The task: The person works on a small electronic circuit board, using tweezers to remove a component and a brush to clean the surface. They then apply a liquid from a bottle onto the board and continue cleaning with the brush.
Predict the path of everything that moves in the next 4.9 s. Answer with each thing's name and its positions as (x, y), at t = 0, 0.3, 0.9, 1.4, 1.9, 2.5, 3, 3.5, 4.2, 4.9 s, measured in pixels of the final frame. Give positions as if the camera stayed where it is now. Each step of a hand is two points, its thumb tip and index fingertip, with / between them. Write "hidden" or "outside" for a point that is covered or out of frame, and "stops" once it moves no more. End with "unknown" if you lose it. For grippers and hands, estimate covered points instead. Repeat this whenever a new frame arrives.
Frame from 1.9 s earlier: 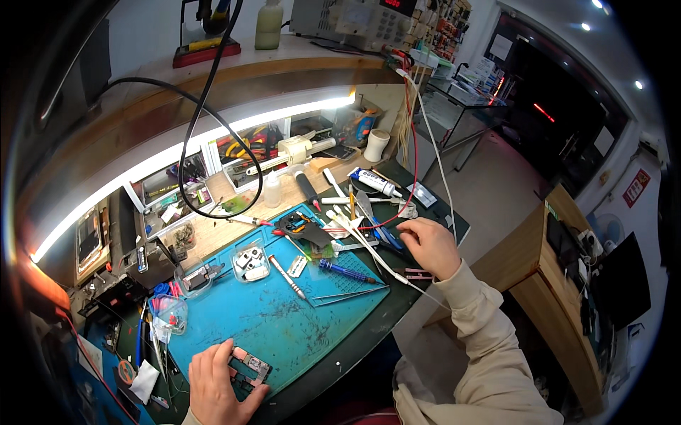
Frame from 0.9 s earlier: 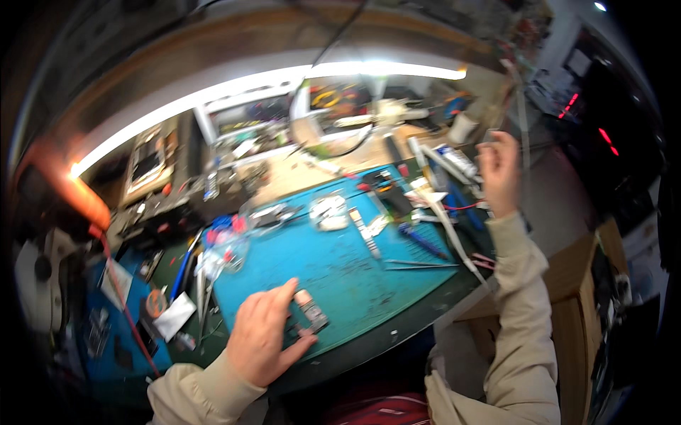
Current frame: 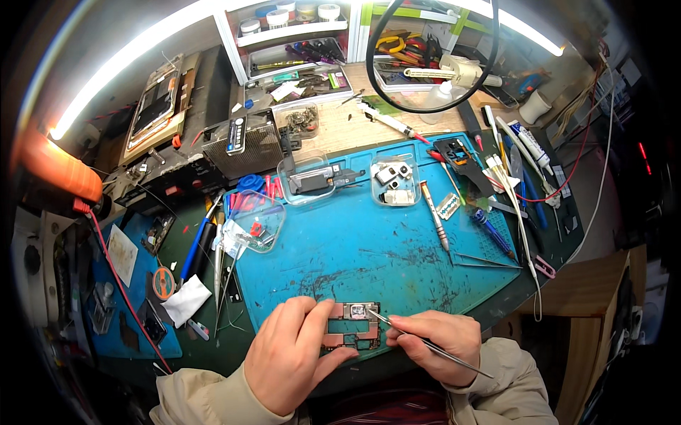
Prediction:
left hand: (347, 357)/(332, 304) (345, 357)/(333, 307) (346, 357)/(333, 307) (346, 357)/(333, 307) (346, 358)/(334, 306) (338, 343)/(330, 301) (336, 338)/(331, 300) (340, 339)/(348, 322) (312, 301)/(325, 281) outside/(218, 420)
right hand: (394, 342)/(391, 319) (396, 339)/(389, 318) (393, 340)/(386, 318) (389, 341)/(382, 318) (386, 345)/(377, 318) (388, 346)/(381, 317) (389, 346)/(381, 319) (389, 361)/(379, 336) (402, 339)/(394, 313) (399, 337)/(398, 306)

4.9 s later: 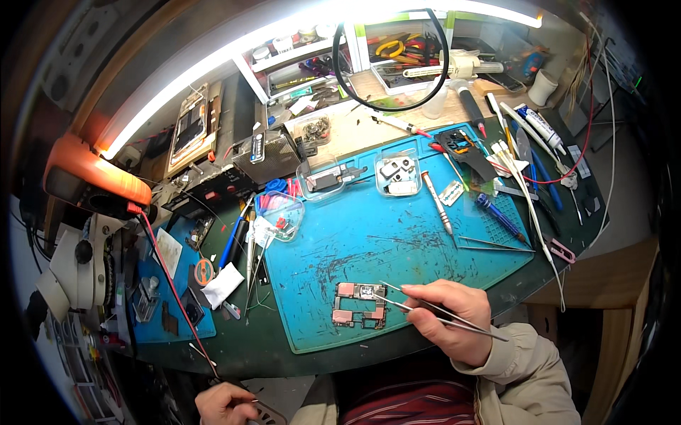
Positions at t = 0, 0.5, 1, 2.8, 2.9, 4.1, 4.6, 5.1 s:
long silver tweezers: (443, 316) (453, 305) (443, 319) (441, 311) stops
left hand: (250, 403)/(243, 397) (299, 361)/(277, 356) (353, 345)/(349, 336) (356, 336)/(347, 295) (356, 336)/(347, 295) (360, 347)/(356, 333) (360, 339)/(358, 318) unknown
right hand: (407, 316)/(405, 287) (410, 314)/(408, 295) (413, 336)/(402, 320) (408, 322)/(403, 305) stops

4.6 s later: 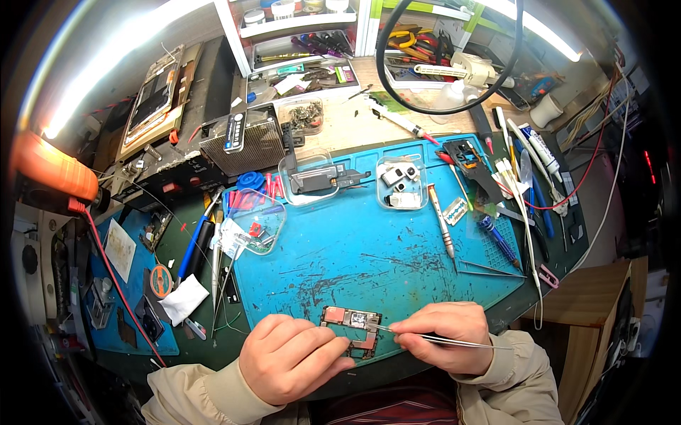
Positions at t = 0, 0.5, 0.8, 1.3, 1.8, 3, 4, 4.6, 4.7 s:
small phone circuit board: (350, 330) (350, 330) (350, 330) (351, 330) (353, 329) (353, 328) (312, 319) hidden hidden
long silver tweezers: (439, 339) (440, 340) (438, 341) (433, 341) (434, 340) (428, 342) (412, 304) (414, 302) (419, 302)
right hand: (398, 343)/(393, 328) (397, 345)/(392, 331) (395, 346)/(391, 331) (392, 348)/(386, 330) (392, 349)/(385, 331) (388, 346)/(379, 322) (387, 312)/(383, 283) (387, 304)/(385, 277) (390, 302)/(391, 275)

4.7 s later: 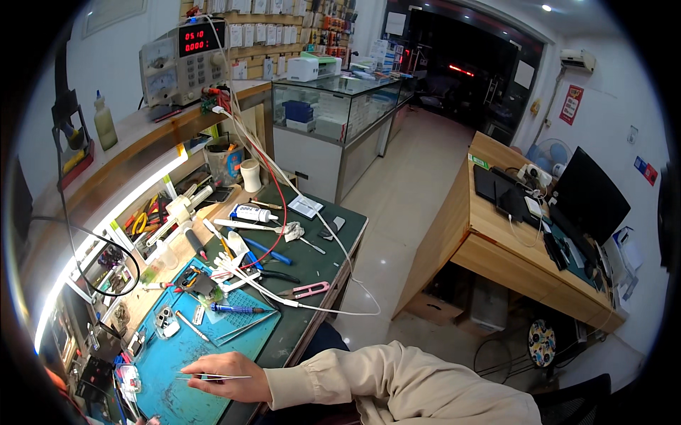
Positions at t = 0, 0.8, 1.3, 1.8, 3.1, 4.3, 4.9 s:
long silver tweezers: (214, 377) (213, 387) (225, 383) (222, 391) stops
left hand: outside/(139, 420) outside/(159, 395) outside/(165, 387) outside/(163, 388) unknown
right hand: (189, 385)/(182, 372) (194, 402)/(182, 385) (209, 403)/(195, 396) (216, 408)/(201, 403) stops

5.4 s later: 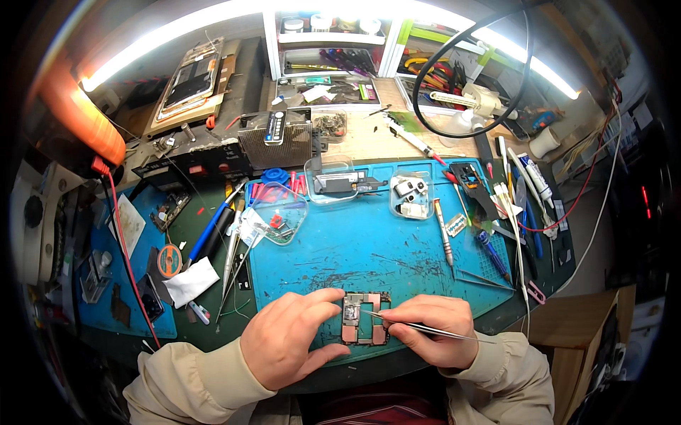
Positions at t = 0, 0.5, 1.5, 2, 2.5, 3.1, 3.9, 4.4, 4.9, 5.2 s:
long silver tweezers: (428, 329) (427, 332) (433, 335) (439, 365) (426, 358) (421, 361) stops
left hand: (339, 349)/(339, 308) (338, 347)/(337, 306) (348, 346)/(350, 293) (346, 378)/(347, 365) (330, 343)/(340, 312) stops
right hand: (390, 330)/(382, 312) (389, 334)/(382, 317) (395, 333)/(391, 317) (402, 370)/(392, 363) (383, 353)/(379, 337) (384, 356)/(383, 335) stops

